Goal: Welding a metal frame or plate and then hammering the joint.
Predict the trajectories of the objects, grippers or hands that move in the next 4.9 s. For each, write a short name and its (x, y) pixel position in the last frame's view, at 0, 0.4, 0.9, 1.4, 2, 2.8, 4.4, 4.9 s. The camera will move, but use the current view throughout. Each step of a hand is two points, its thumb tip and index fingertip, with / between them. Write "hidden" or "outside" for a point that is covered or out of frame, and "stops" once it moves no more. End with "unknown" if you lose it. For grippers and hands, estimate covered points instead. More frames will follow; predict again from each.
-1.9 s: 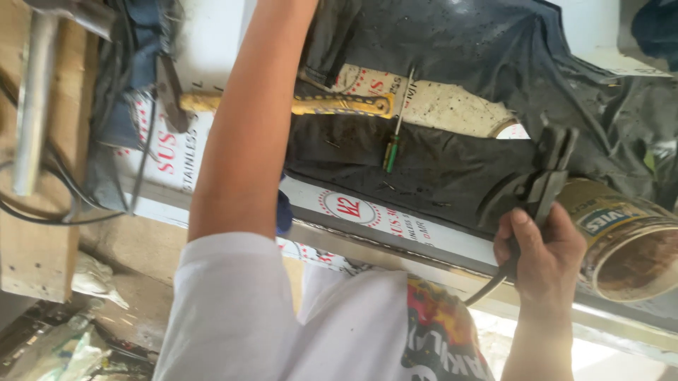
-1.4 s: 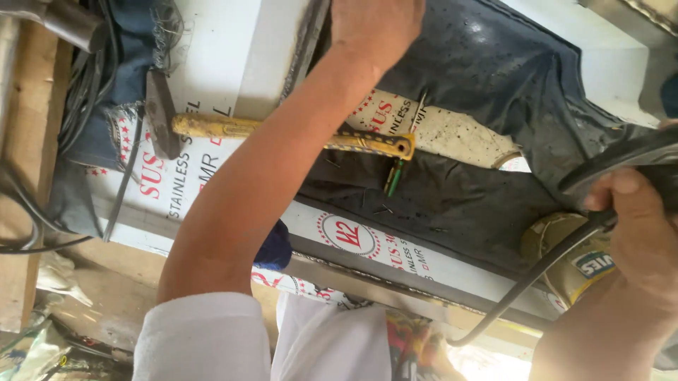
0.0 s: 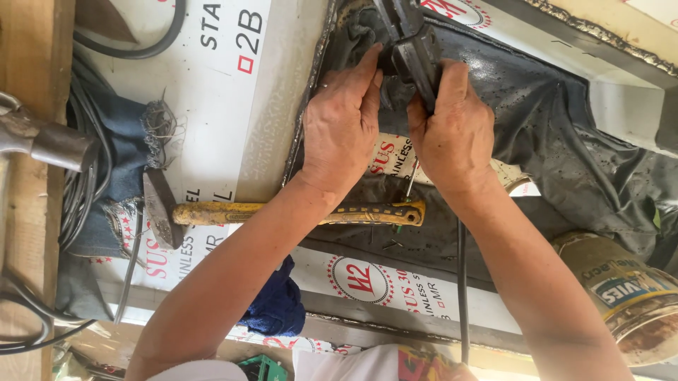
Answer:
black welding electrode holder: (415, 55) (419, 51) (414, 54) (468, 83) (532, 118) (627, 260) (552, 251) (543, 279)
left hand: (377, 76)/(379, 46) (381, 79)/(379, 40) (377, 81)/(374, 42) (362, 111)/(364, 96) (403, 94)/(399, 88) (510, 191)/(525, 173) unknown
right hand: (418, 96)/(442, 68) (418, 91)/(443, 67) (413, 93)/(437, 66) (412, 80)/(438, 54) (501, 145)/(523, 149) (580, 262)/(582, 268) (532, 249)/(544, 239) (514, 280)/(522, 277)

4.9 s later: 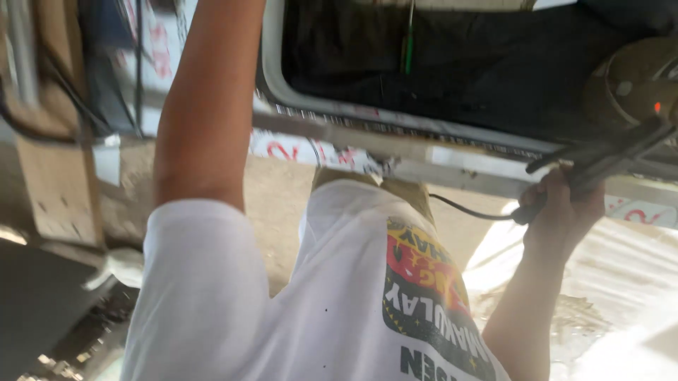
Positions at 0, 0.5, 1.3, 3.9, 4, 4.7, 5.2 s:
black welding electrode holder: (599, 164) (608, 244) (608, 248) (654, 246) (657, 249) (235, 127) (241, 137)
yellow-handled hammer: (321, 64) (321, 64) (321, 64) (321, 64) (321, 64) (321, 64) outside
right hand: (555, 172)/(567, 167) (567, 232)/(579, 228) (579, 240)/(592, 233) (635, 241)/(640, 236) (631, 240)/(636, 235) (255, 63)/(245, 12) (305, 14)/(313, 14)

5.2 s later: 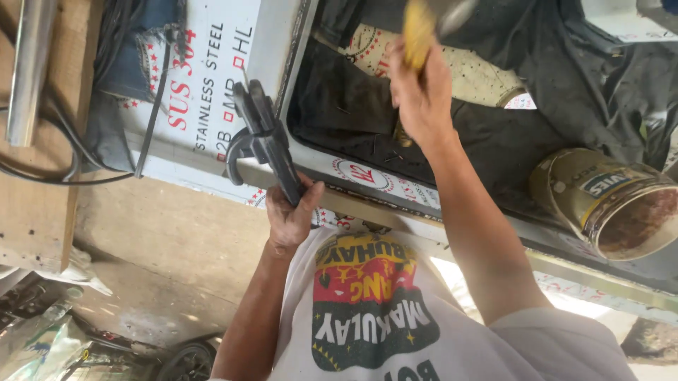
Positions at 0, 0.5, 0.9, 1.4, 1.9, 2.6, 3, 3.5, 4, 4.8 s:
black welding electrode holder: (270, 143) (280, 172) (281, 176) (276, 180) (278, 179) (284, 181) (285, 183) (289, 183) (289, 181) (291, 178)
yellow-handled hammer: (416, 48) (415, 7) outside hidden hidden outside outside outside outside outside
left hand: (319, 188)/(313, 196) (329, 198)/(320, 198) (332, 199)/(323, 196) (332, 201)/(324, 197) (333, 199)/(326, 196) (335, 199)/(327, 195) (335, 202)/(327, 197) (338, 204)/(331, 197) (339, 201)/(330, 195) (341, 198)/(332, 195)
right hand: (388, 61)/(387, 61) outside outside unknown

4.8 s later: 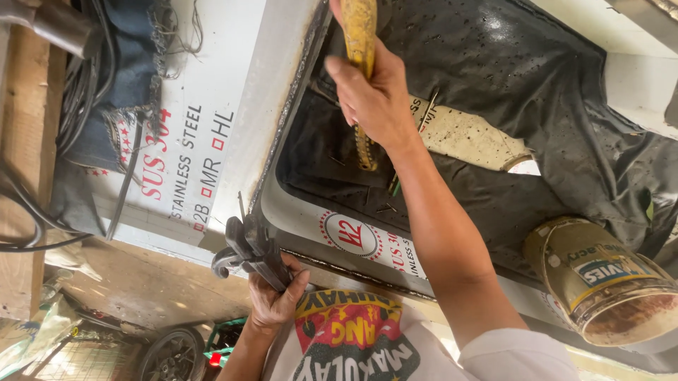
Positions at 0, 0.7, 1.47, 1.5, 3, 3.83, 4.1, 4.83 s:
black welding electrode holder: (254, 254) (262, 249) (254, 240) (255, 236) (227, 243) (224, 269) (216, 281) (239, 276)
yellow-handled hammer: (360, 53) (363, 97) (343, 103) (343, 102) hidden hidden (522, 32) (498, 85)
left hand: (305, 273)/(296, 269) (307, 272)/(299, 272) (297, 263)/(290, 263) (297, 264)/(291, 263) (292, 261)/(286, 260) (296, 281)/(294, 276) (295, 287)/(293, 281) (307, 290)/(305, 282)
right hand: (337, 59)/(334, 17) (345, 100)/(348, 105) (340, 106)/(350, 75) (340, 106)/(351, 77) unknown

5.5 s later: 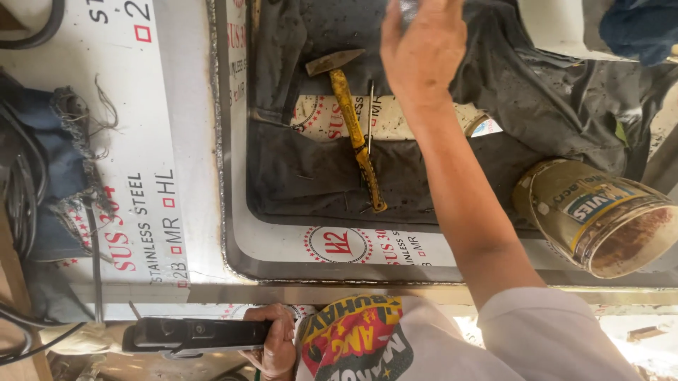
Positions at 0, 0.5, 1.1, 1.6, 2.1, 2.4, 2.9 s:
black welding electrode holder: (199, 334) (211, 324) (219, 326) (225, 327) (225, 317) (225, 311) (227, 310)
left hand: (276, 322)/(274, 316) (285, 315)/(280, 308) (289, 314)/(282, 309) (294, 316)/(286, 311) (294, 311)/(288, 303) stops

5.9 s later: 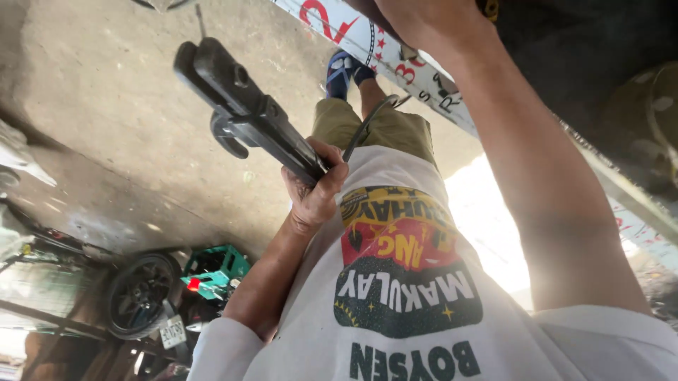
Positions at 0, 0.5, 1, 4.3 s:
black welding electrode holder: (260, 119) (261, 136) (263, 147) (310, 141)
left hand: (342, 169)/(334, 165) (339, 178)/(333, 173) (337, 186)/(332, 180) (373, 195)/(365, 188)

